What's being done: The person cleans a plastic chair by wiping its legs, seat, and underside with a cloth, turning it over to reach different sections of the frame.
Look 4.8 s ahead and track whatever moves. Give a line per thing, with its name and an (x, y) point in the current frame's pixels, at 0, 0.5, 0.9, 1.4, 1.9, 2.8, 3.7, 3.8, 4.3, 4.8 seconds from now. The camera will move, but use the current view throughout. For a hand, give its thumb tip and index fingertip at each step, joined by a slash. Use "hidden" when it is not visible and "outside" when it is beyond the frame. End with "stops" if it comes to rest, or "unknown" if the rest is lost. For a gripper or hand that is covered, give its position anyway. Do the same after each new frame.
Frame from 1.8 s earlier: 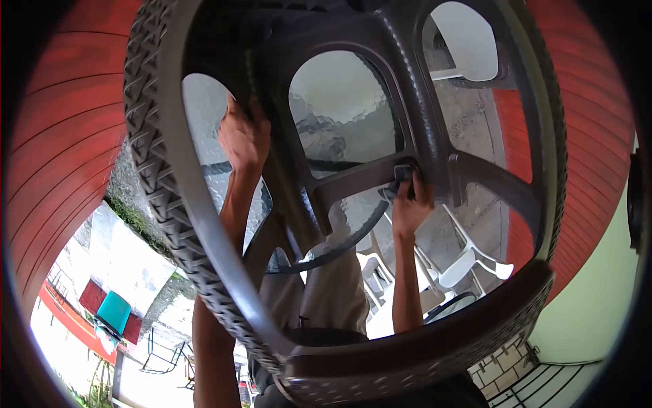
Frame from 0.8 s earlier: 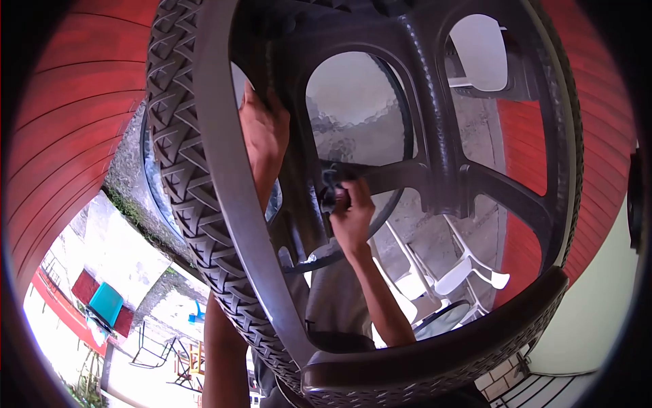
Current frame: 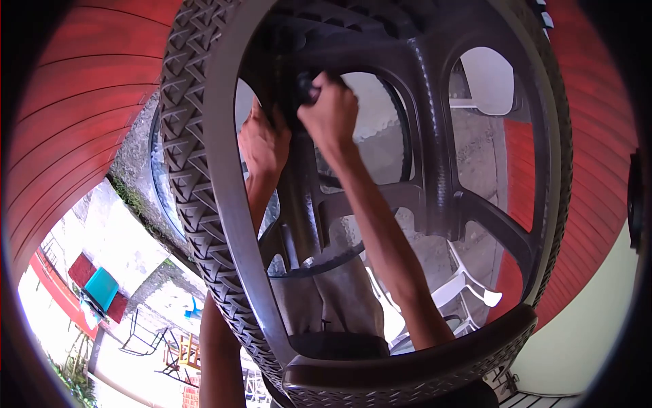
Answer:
brown woven-pattern plastic stool: (365, 184) (387, 179) (383, 175) (368, 173) (411, 171) (341, 174) stops
dark gray cleaning cloth: (309, 88) (394, 140) (399, 181) (347, 200) (349, 190) (354, 166) (339, 149) (345, 149) (342, 98) (340, 139)
left hand: (276, 105)/(266, 99) (276, 104)/(265, 94) (273, 103)/(263, 95) (281, 109)/(269, 108) (319, 173)/(309, 133) (276, 199)/(279, 175) (296, 141)/(299, 139) (295, 139)/(305, 135) (294, 143)/(293, 119) (320, 129)/(312, 106)
right hand: (312, 103)/(317, 88) (413, 133)/(414, 131) (417, 195)/(415, 191) (359, 204)/(354, 192) (366, 178)/(364, 162) (367, 189)/(364, 172) (385, 160)/(393, 153) (391, 154)/(395, 149) (382, 148)/(382, 134) (367, 146)/(365, 124)

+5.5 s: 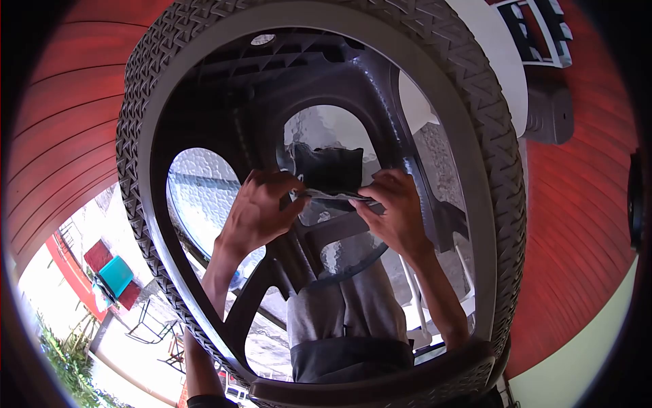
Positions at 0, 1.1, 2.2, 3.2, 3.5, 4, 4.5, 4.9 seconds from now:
brown woven-pattern plastic stool: (323, 194) (323, 194) (323, 194) (315, 199) (299, 218) (284, 234) (317, 220) (346, 221)
dark gray cleaning cloth: (329, 173) (320, 156) (320, 168) (273, 123) (290, 210) (338, 285) (360, 259) (377, 238)
left hand: (298, 199)/(299, 193) (273, 214)/(281, 208) (291, 153)/(295, 142) (137, 208)/(131, 170) (167, 208)/(117, 151) (139, 240)/(111, 170) (153, 229)/(126, 166) (235, 187)/(222, 168)
right hand: (356, 203)/(364, 194) (361, 218)/(358, 212) (344, 160)/(342, 145) (260, 145)/(261, 125) (288, 237)/(279, 218) (344, 284)/(340, 267) (321, 237)/(331, 204) (367, 258)/(384, 228)

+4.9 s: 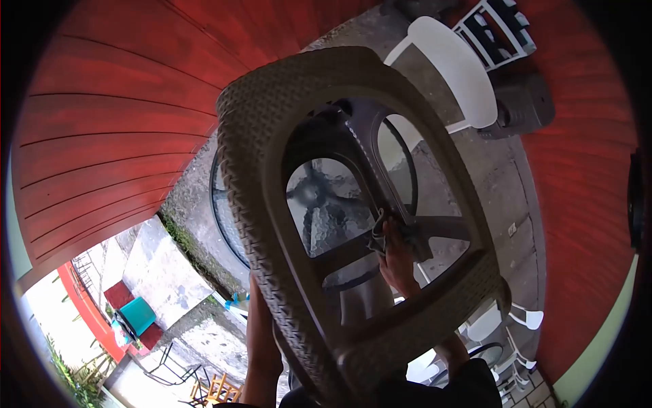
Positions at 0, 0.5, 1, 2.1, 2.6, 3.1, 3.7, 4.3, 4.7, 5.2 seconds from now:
brown woven-pattern plastic stool: (357, 219) (340, 219) (343, 215) (350, 211) (348, 212) (345, 223) (345, 219) (340, 214) (341, 220) (344, 223)
dark gray cleaning cloth: (385, 233) (385, 221) (392, 218) (331, 138) (310, 230) (316, 240) (390, 284) (372, 244) (333, 279) (370, 275)
left hand: (266, 196)/(254, 184) (271, 189)/(267, 182) (272, 190)/(271, 180) (270, 190)/(268, 179) (259, 180)/(264, 178) (262, 181)/(265, 179) (263, 185)/(246, 182) (328, 185)/(319, 155) stops
right hand: (379, 253)/(389, 221) (373, 239)/(379, 206) (380, 238)/(388, 206) (314, 159)/(318, 132) (305, 244)/(294, 226) (319, 261)/(300, 240) (395, 286)/(395, 278) (358, 260)/(368, 233) (333, 292)/(329, 268) (367, 280)/(369, 273)

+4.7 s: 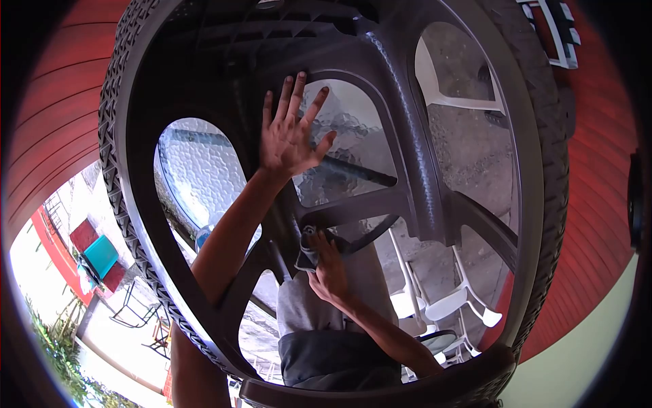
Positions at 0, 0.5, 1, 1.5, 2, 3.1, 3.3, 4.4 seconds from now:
dark gray cleaning cloth: (311, 250) (356, 252) (352, 215) (406, 223) (412, 187) (311, 216) (309, 217) (352, 85)
left hand: (331, 129)/(325, 86) (329, 128)/(325, 86) (330, 125)/(322, 85) (332, 125)/(324, 85) (331, 125)/(322, 86) (310, 121)/(309, 89) (272, 129)/(266, 98) (252, 147)/(244, 141)
right hand: (308, 265)/(308, 236) (353, 259)/(356, 249) (344, 231)/(357, 203) (388, 239)/(414, 222) (400, 210)/(410, 187) (305, 236)/(307, 208) (306, 234)/(307, 211) (342, 121)/(353, 90)

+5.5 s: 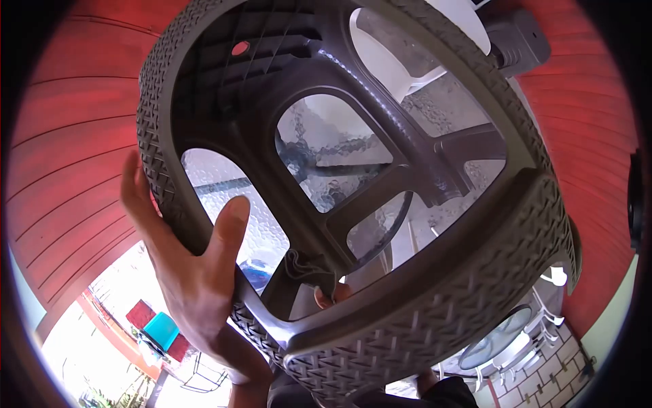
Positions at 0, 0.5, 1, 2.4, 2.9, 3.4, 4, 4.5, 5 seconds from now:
brown woven-pattern plastic stool: (351, 184) (338, 197) (344, 194) (346, 186) (349, 189) (345, 194) (340, 203) (342, 209) (355, 201)
dark gray cleaning cloth: (310, 271) (357, 251) (401, 229) (293, 116) (327, 96) (306, 203) (343, 309) (385, 222) (335, 273)
left hand: (206, 213)/(138, 154) (199, 254)/(155, 190) (253, 202)/(240, 182) (276, 206)/(262, 179) (277, 203)/(268, 179) (279, 206)/(270, 178) (278, 198)/(273, 176) (278, 203)/(273, 177) (277, 197)/(272, 178)
right hand: (369, 261)/(374, 237) (370, 254)/(373, 229) (390, 252)/(400, 227) (285, 147)/(283, 126) (311, 124)/(319, 97) (304, 229)/(294, 213) (351, 317)/(348, 310) (377, 234)/(382, 220) (330, 287)/(328, 272)

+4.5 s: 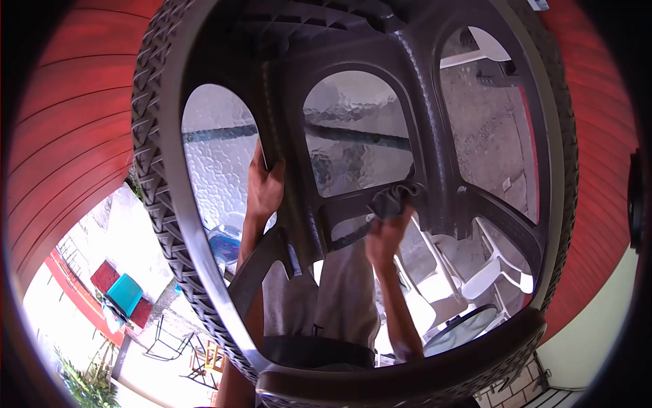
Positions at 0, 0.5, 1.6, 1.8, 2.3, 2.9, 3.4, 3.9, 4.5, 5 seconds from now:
brown woven-pattern plastic stool: (354, 178) (371, 171) (359, 166) (358, 167) (358, 165) (356, 169) (356, 171) (364, 168) stops
dark gray cleaning cloth: (393, 200) (328, 249) (407, 228) (402, 257) (350, 195) (328, 200) (322, 86) (409, 137) (468, 132) (292, 103)
right hand: (382, 211)/(390, 197) (322, 263)/(321, 247) (397, 245)/(416, 223) (404, 271)/(416, 257) (346, 221)/(353, 187) (313, 225)/(316, 194) (317, 116)/(316, 89) (410, 159)/(408, 127) (426, 148)/(449, 126) (274, 131)/(275, 99)

